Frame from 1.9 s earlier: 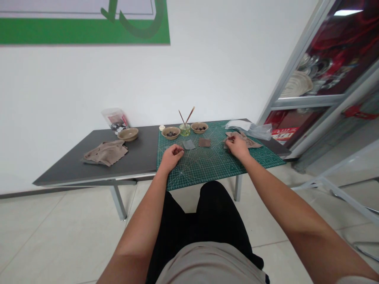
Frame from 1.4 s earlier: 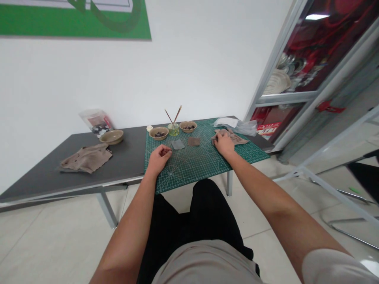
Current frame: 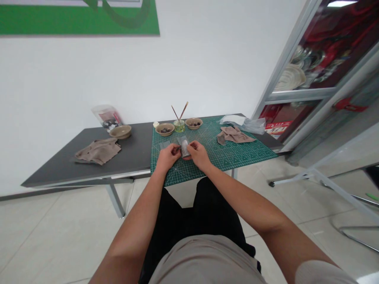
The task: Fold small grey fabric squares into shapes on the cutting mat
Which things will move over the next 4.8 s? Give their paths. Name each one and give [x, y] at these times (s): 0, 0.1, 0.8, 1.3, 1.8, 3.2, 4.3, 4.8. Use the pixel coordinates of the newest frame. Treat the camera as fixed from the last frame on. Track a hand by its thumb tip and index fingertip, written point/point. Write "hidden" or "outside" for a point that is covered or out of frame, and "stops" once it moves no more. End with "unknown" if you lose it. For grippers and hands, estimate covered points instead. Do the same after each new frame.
right hand: [186, 146]/[188, 147] [183, 147]/[184, 150] [182, 151]/[183, 148] [182, 152]/[181, 152] [183, 152]/[182, 155] [184, 147]/[183, 148] stops

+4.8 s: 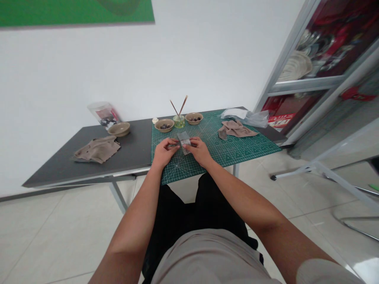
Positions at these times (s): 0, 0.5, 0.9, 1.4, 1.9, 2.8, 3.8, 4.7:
left hand: [179, 147]/[175, 146] [176, 143]/[173, 140] [182, 149]/[180, 149] [185, 154]/[186, 150] [188, 157]/[186, 152] [187, 158]/[186, 152] [186, 158]/[186, 151] [182, 153]/[186, 150]
right hand: [183, 146]/[184, 146] [186, 150]/[186, 141] [182, 152]/[179, 149] [187, 154]/[184, 153] [188, 155]/[187, 155] [187, 154]/[185, 155] [189, 154]/[187, 155] [186, 152]/[187, 146]

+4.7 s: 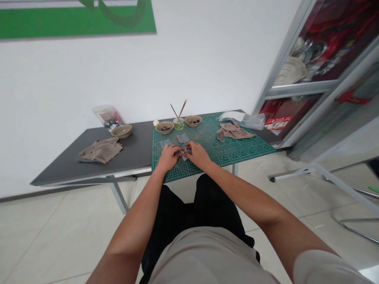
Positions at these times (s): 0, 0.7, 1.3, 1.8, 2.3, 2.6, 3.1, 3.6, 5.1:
brown-and-grey square piece: [185, 153] [195, 146] [217, 137] [209, 130] [202, 136] [205, 135] [209, 135] stops
grey square piece: [182, 138] [182, 138] [182, 138] [182, 138] [182, 138] [182, 138] [182, 138] [181, 138] [186, 150]
left hand: [182, 154]/[185, 151] [173, 146]/[173, 144] [175, 146]/[174, 146] [177, 149]/[174, 147] [176, 150]/[174, 148] [176, 150]/[174, 148] [176, 150]/[174, 147] [175, 150]/[174, 147] [178, 142]/[177, 145]
right hand: [184, 153]/[186, 147] [192, 147]/[196, 143] [213, 141]/[216, 138] [208, 133]/[207, 130] [201, 134]/[205, 132] [197, 135]/[198, 133] [187, 142]/[186, 135] [185, 142]/[184, 140] [186, 154]/[187, 151]

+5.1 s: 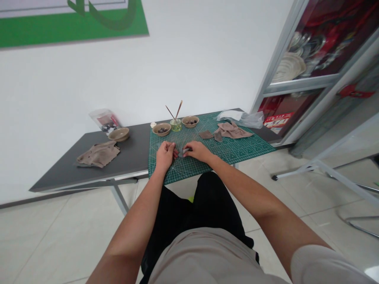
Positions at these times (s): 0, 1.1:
left hand: [175, 144]/[173, 147] [180, 151]/[177, 149]
right hand: [183, 156]/[184, 152] [179, 149]/[182, 144]

